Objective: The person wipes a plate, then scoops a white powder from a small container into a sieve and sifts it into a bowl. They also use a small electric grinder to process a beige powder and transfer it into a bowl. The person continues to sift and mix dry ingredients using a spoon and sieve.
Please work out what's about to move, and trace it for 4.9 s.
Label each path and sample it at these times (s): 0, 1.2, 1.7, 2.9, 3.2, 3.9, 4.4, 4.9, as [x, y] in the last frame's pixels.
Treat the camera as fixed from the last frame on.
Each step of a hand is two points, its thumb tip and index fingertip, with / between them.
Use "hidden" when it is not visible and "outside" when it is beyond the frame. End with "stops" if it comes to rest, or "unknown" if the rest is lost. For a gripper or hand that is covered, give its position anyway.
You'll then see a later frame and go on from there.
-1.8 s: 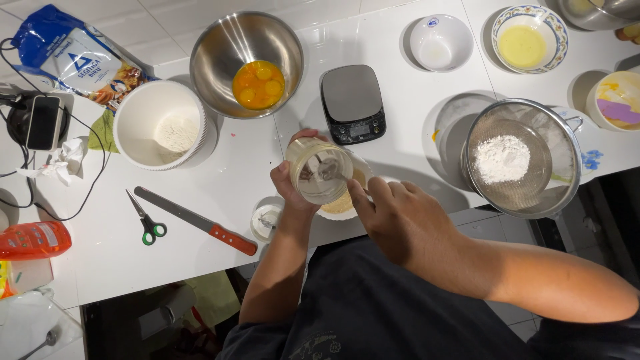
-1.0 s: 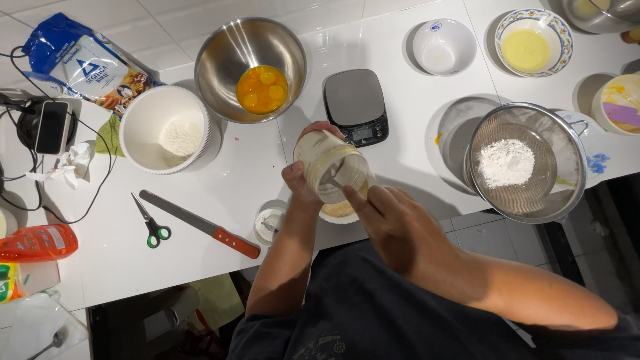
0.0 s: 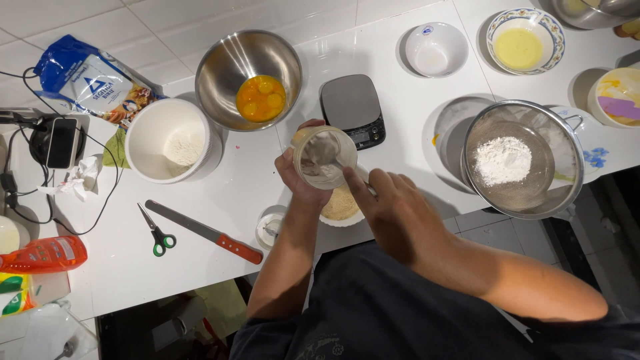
clear plastic grinder jar: [324, 157] [338, 150] [344, 145] [328, 169] [333, 162] [513, 148] [530, 145] [538, 154]
metal spoon: [335, 163] [338, 147] [362, 150] [345, 172] [348, 173] outside outside [599, 153]
left hand: [292, 151]/[323, 126] [304, 134]/[339, 143] [314, 132]/[338, 137] [296, 163]/[328, 137] [300, 155]/[332, 132] [507, 145]/[513, 121] [537, 154]/[538, 121] [534, 139]/[540, 122]
right hand: [371, 209]/[352, 166] [383, 170]/[353, 156] [408, 159]/[379, 149] [378, 205]/[353, 171] [393, 204]/[359, 174] outside outside [624, 171]/[606, 160]

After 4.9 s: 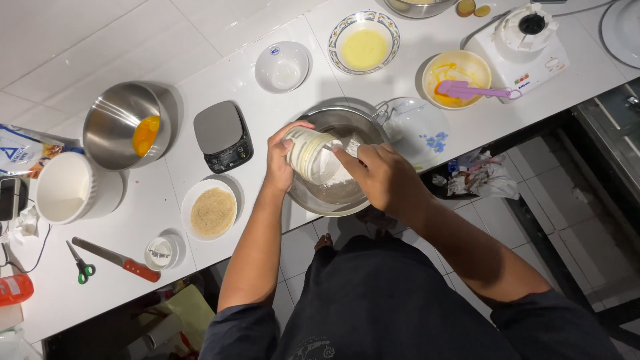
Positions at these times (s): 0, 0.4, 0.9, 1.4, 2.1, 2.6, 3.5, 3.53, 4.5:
clear plastic grinder jar: [313, 154] [314, 142] [310, 137] [312, 129] [325, 133] [321, 133] [332, 141] [332, 141] [270, 139]
metal spoon: [331, 149] [337, 150] [342, 146] [340, 145] [342, 157] [357, 132] [365, 156] [365, 154] [364, 144]
left hand: [293, 143]/[314, 124] [296, 136]/[310, 117] [297, 126]/[306, 112] [300, 120]/[307, 107] [306, 117]/[318, 107] [295, 109]/[316, 103] [329, 127]/[320, 113] [331, 130]/[320, 115] [238, 136]/[249, 124]
right hand: [358, 162]/[340, 154] [365, 163]/[343, 156] [371, 160]/[352, 152] [369, 164]/[350, 154] [369, 169]/[349, 157] [382, 158]/[366, 143] [390, 171]/[371, 158] [391, 171]/[373, 158] [385, 167]/[378, 158]

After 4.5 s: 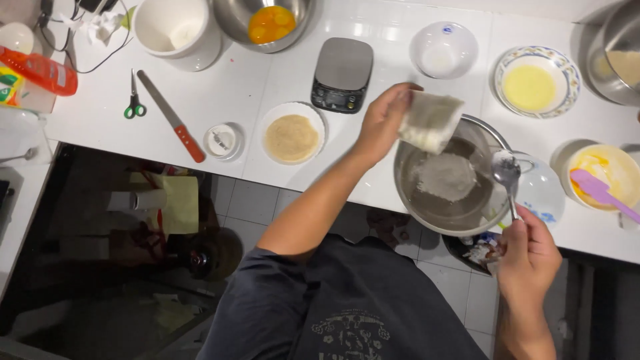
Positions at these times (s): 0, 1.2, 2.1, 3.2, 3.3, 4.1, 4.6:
clear plastic grinder jar: [431, 121] [243, 125] [262, 125] [250, 142] [248, 135] [248, 153] [246, 159]
metal spoon: [510, 187] [306, 151] [285, 101] [304, 150] [303, 147] [296, 121] [297, 157]
left hand: [408, 98]/[419, 92] [218, 113]/[236, 107] [240, 112]/[256, 108] [227, 128]/[244, 127] [226, 121]/[241, 120] [233, 137]/[251, 147] [232, 142]/[254, 154]
right hand: [517, 221]/[511, 207] [321, 156]/[314, 154] [301, 109]/[298, 107] [320, 161]/[315, 158] [321, 158]/[316, 155] [313, 129]/[319, 129] [312, 160]/[308, 160]

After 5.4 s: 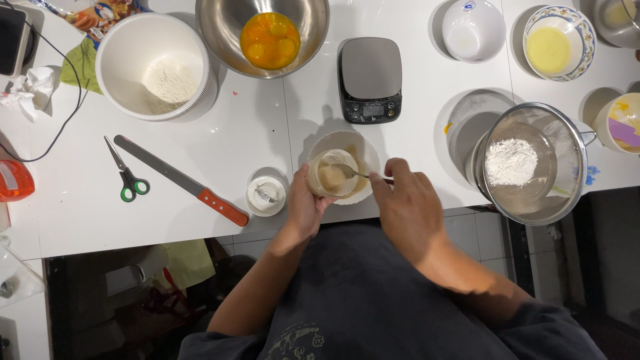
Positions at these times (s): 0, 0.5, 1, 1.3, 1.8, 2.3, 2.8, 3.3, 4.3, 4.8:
clear plastic grinder jar: [332, 174] [305, 200] [311, 200] [311, 186] [333, 174] [308, 201] [313, 201] [309, 178] [309, 192] [316, 190]
metal spoon: [358, 175] [369, 148] [354, 186] [366, 174] [362, 163] [353, 156] [363, 186] [363, 180] [372, 161] [353, 188]
left hand: [301, 161]/[321, 167] [285, 185]/[312, 195] [292, 183]/[313, 191] [282, 174]/[294, 179] [304, 160]/[326, 170] [290, 190]/[316, 197] [297, 185]/[319, 194] [280, 172]/[292, 175] [287, 178]/[311, 187] [289, 178]/[306, 184]
right hand: [385, 179]/[386, 174] [388, 157]/[400, 157] [371, 188]/[366, 189] [391, 179]/[383, 178] [394, 177]/[402, 174] [364, 161]/[365, 154] [377, 187]/[373, 188] [387, 183]/[380, 182] [392, 171]/[382, 167] [369, 192]/[363, 189]

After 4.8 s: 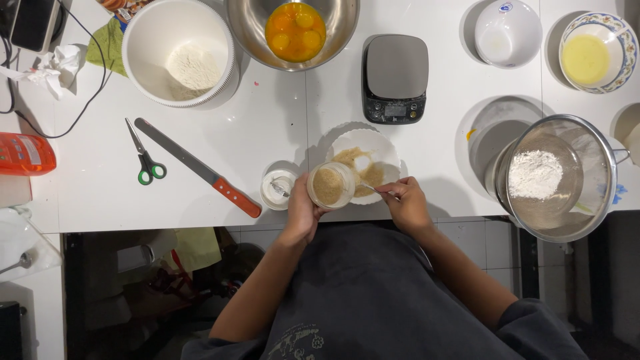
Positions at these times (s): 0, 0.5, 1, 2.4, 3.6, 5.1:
clear plastic grinder jar: [331, 186] [347, 169] [332, 189] [319, 179] [237, 207] [591, 156]
metal spoon: [368, 186] [381, 175] [380, 153] [392, 162] [389, 176] [389, 176]
white grinder blade lid: [279, 188] [279, 188] [279, 188] [279, 188] [306, 203] outside
left hand: [306, 172]/[322, 179] [313, 157]/[326, 165] [311, 171]/[324, 180] [295, 167]/[317, 173] [203, 205]/[232, 196] [584, 127]/[589, 136]
right hand: [384, 192]/[379, 189] [413, 191]/[402, 180] [403, 168]/[408, 165] [417, 179]/[409, 172] [304, 241]/[323, 173] outside

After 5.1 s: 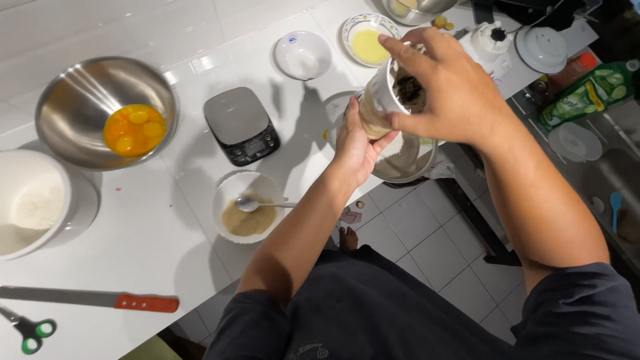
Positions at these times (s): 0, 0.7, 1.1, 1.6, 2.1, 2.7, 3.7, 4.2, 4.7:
clear plastic grinder jar: [376, 112] [417, 111] [425, 117] [417, 101] [418, 112] [438, 93] [522, 9] [511, 18] hidden
white grinder blade lid: [402, 88] [463, 82] [476, 92] [452, 70] [463, 81] [459, 75] [515, 26] [505, 33] hidden
left hand: [351, 97]/[370, 99] [398, 92]/[415, 94] [417, 84]/[428, 96] [399, 89]/[416, 93] [400, 92]/[418, 101] [429, 67]/[440, 84] [496, 20]/[490, 14] [513, 22]/[510, 17] [524, 4]/[511, 10]
right hand: [390, 117]/[380, 43] [462, 111]/[431, 73] [488, 111]/[449, 93] [438, 81]/[461, 58] [472, 96]/[446, 47] [455, 83]/[454, 49] [513, 33]/[522, 4] [505, 40]/[511, 12] [490, 66]/[487, 64]

